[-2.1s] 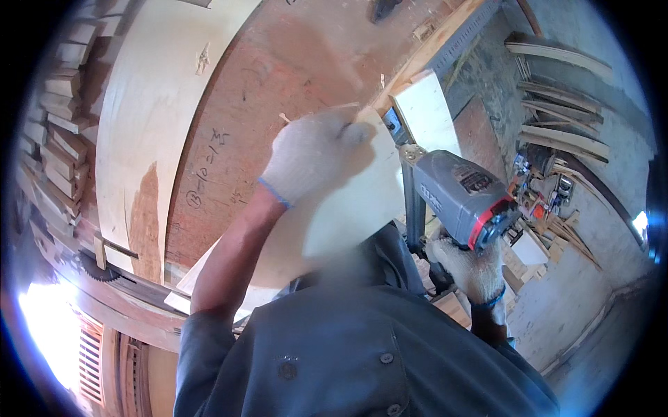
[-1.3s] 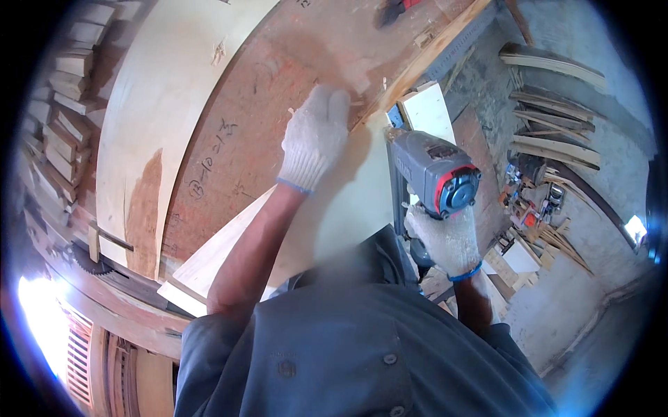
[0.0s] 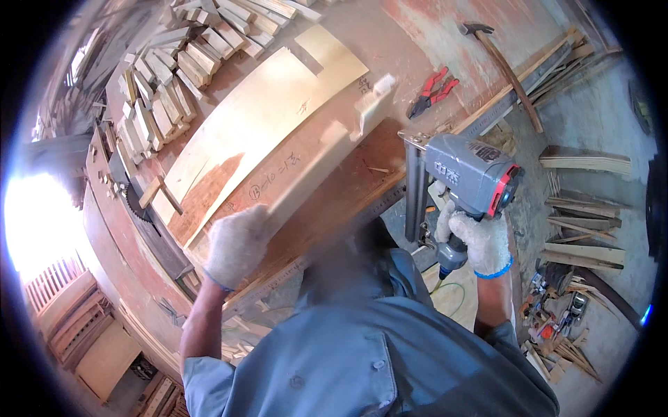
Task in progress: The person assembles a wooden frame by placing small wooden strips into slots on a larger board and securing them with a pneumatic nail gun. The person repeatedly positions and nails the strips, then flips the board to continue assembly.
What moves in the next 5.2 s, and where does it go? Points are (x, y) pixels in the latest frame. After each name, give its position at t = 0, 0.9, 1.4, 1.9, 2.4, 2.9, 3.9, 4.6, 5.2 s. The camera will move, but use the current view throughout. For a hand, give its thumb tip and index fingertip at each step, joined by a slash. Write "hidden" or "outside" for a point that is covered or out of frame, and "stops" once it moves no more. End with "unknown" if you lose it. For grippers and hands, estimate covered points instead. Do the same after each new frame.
grey and red pneumatic nail gun: (464, 177) (435, 147) (433, 176) (431, 175) (429, 180) (428, 185) (430, 142) (433, 132) (438, 125)
curved slotted plywood board: (308, 175) (314, 191) stops
long wooden strip: hidden hidden outside outside outside outside (262, 145) (239, 165) (250, 212)
left hand: (270, 225)/(261, 224) (259, 81)/(252, 70) (297, 19)/(293, 17) (300, 17)/(296, 15) (287, 11)/(281, 12) outside/(275, 1) (281, 142)/(276, 121) (239, 163)/(250, 156) (264, 198)/(273, 183)
right hand: (452, 222)/(444, 197) (422, 186)/(422, 185) (420, 209)/(409, 206) (419, 209)/(412, 195) (411, 220)/(408, 201) (405, 219)/(403, 209) (413, 178)/(411, 172) (417, 162)/(411, 159) (422, 157)/(412, 153)

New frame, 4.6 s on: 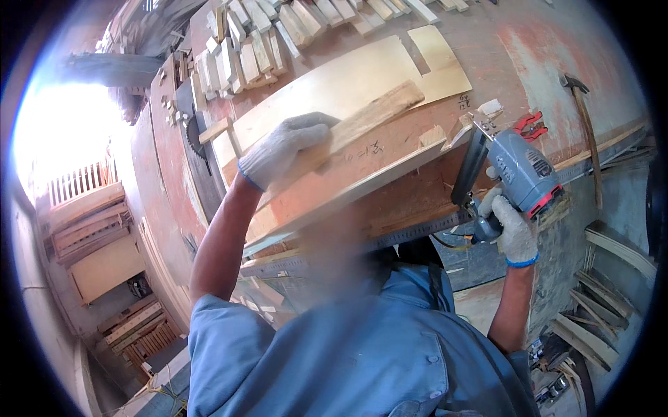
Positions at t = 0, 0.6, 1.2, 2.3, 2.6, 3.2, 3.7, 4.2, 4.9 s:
grey and red pneumatic nail gun: (518, 174) (525, 170) (519, 172) (541, 164) (537, 177) (520, 181) (518, 180) (518, 175) (514, 171)
curved slotted plywood board: (360, 188) (360, 188) (369, 185) (328, 215) (342, 217) (375, 182) (370, 182) stops
long wooden strip: (334, 141) (329, 190) (342, 185) (257, 234) (267, 229) (336, 196) (344, 194) (342, 190) (342, 183)
left hand: (328, 137)/(338, 132) (339, 178)/(352, 166) (342, 187)/(347, 164) (354, 189)/(348, 193) (355, 191)/(351, 195) (355, 204)/(334, 190) (350, 200)/(330, 190) (347, 195)/(327, 187) (342, 190)/(326, 178)
right hand: (494, 197)/(490, 192) (501, 194)/(492, 186) (491, 192)/(489, 170) (523, 185)/(516, 198) (516, 192)/(507, 205) (490, 198)/(489, 177) (488, 195)/(486, 176) (488, 189)/(484, 172) (487, 185)/(482, 167)

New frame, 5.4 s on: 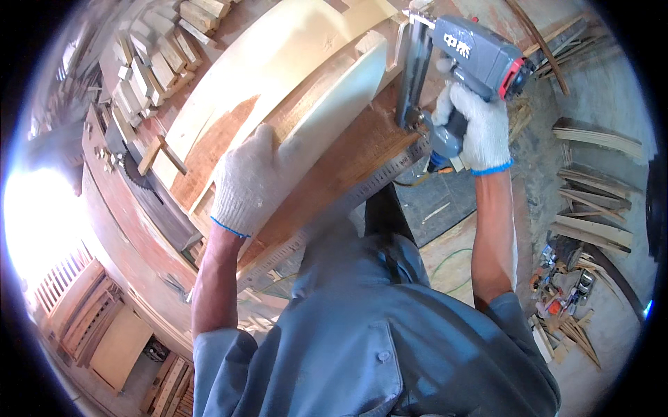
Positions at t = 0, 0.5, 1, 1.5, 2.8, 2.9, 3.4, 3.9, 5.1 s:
grey and red pneumatic nail gun: (472, 60) (415, 130) (408, 142) (399, 148) (358, 218) (359, 217) (364, 194) (386, 151) (297, 240)
curved slotted plywood board: (311, 141) (306, 141) (297, 149) (268, 191) (255, 196) (259, 193) (264, 181) (267, 180) (252, 191)
long wooden strip: (284, 129) (284, 120) (274, 117) (263, 170) (244, 181) (248, 177) (253, 158) (257, 151) (235, 167)
left hand: (295, 144)/(270, 148) (292, 142)/(268, 150) (290, 141)/(270, 143) (227, 253)/(217, 223) (221, 245)/(212, 225) (221, 243)/(212, 225) (216, 247)/(209, 232) (220, 253)/(213, 237) (217, 246)/(208, 236)
right hand: (452, 87)/(442, 70) (398, 158)/(384, 141) (395, 172)/(381, 155) (391, 174)/(371, 165) (341, 239)/(336, 219) (342, 239)/(336, 219) (342, 219)/(338, 196) (367, 177)/(353, 160) (287, 264)/(278, 249)

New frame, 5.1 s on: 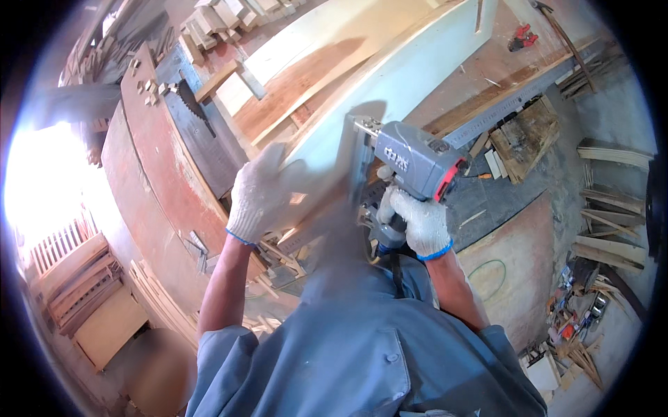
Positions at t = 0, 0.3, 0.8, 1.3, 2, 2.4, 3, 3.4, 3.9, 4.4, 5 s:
grey and red pneumatic nail gun: (412, 162) (395, 191) (371, 180) (483, 163) (528, 144) (528, 150) (520, 142) (520, 151) (512, 158) (518, 167) (522, 162)
curved slotted plywood board: (376, 96) (372, 101) (379, 97) (413, 79) (467, 90) (466, 90) (466, 90) (466, 90) (466, 90) (455, 109) (455, 114)
long wooden strip: (355, 75) (343, 80) (350, 76) (372, 49) hidden hidden hidden hidden hidden hidden hidden
short wooden block: hidden hidden hidden hidden (233, 5) (233, 5) (234, 1) (272, 11) (398, 98) (410, 140) (395, 155)
left hand: (300, 166)/(287, 156) (300, 164)/(280, 164) (301, 165)/(281, 164) (331, 119)/(316, 131) (400, 127)/(386, 130) (258, 26)/(240, 29) (262, 24)/(245, 8) (246, 25)/(254, 25) (358, 74)/(369, 82) (365, 132)/(380, 134) (356, 156)/(365, 156)
right hand: (393, 193)/(384, 174) (379, 226)/(366, 204) (360, 216)/(355, 195) (463, 195)/(458, 172) (518, 165)/(514, 152) (517, 164)/(515, 156) (508, 156)/(506, 152) (507, 159)/(505, 157) (497, 170)/(495, 161) (498, 178)/(499, 167) (503, 175)/(502, 165)

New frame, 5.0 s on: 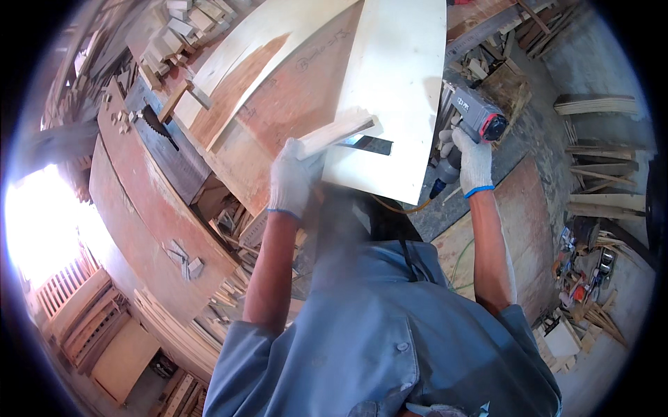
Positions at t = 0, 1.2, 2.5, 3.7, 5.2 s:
grey and red pneumatic nail gun: (473, 115) (459, 135) (447, 143) (450, 145) (442, 244)
curved slotted plywood board: (395, 83) (390, 101) (382, 113) (374, 117) (358, 115)
short wooden block: (334, 132) (295, 154) (332, 145) (333, 147) (325, 150)
left hand: (299, 141)/(311, 141) (268, 143)/(284, 145) (303, 139)/(323, 144) (313, 145)/(321, 149) (299, 145)/(304, 150)
right hand: (454, 132)/(453, 122) (434, 146)/(435, 139) (422, 152)/(421, 146) (424, 156)/(419, 154) (422, 274)/(426, 259)

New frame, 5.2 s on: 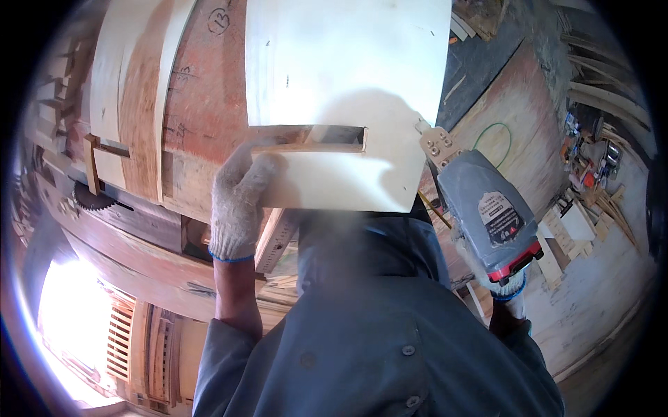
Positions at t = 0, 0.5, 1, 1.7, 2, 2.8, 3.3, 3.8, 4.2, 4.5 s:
grey and red pneumatic nail gun: (484, 211) (460, 244) (434, 238) (425, 230) (429, 224) (440, 200) (407, 206) (408, 177) (402, 174) (396, 184)
curved slotted plywood board: (344, 73) (350, 74) (353, 61) (353, 55) (370, 57) (374, 41) outside stops
short wooden block: (311, 147) (315, 146) (315, 146) (315, 144) (334, 142) (345, 139) (330, 138) hidden hidden hidden
left hand: (269, 156)/(277, 149) (278, 151)/(285, 146) (283, 153)/(291, 153) (285, 157)/(291, 152) (302, 152)/(302, 150) (313, 150)/(307, 152) (248, 155)/(270, 147) (153, 146)/(160, 132) (81, 112)/(85, 120) (75, 106)/(80, 116)
right hand: (468, 251)/(468, 230) (436, 298)/(448, 243) (415, 287)/(429, 226) (415, 271)/(423, 242) (418, 275)/(416, 246) (419, 250)/(426, 233) (389, 258)/(395, 239) (399, 231)/(409, 208) (394, 225)/(408, 204) (383, 231)/(398, 210)

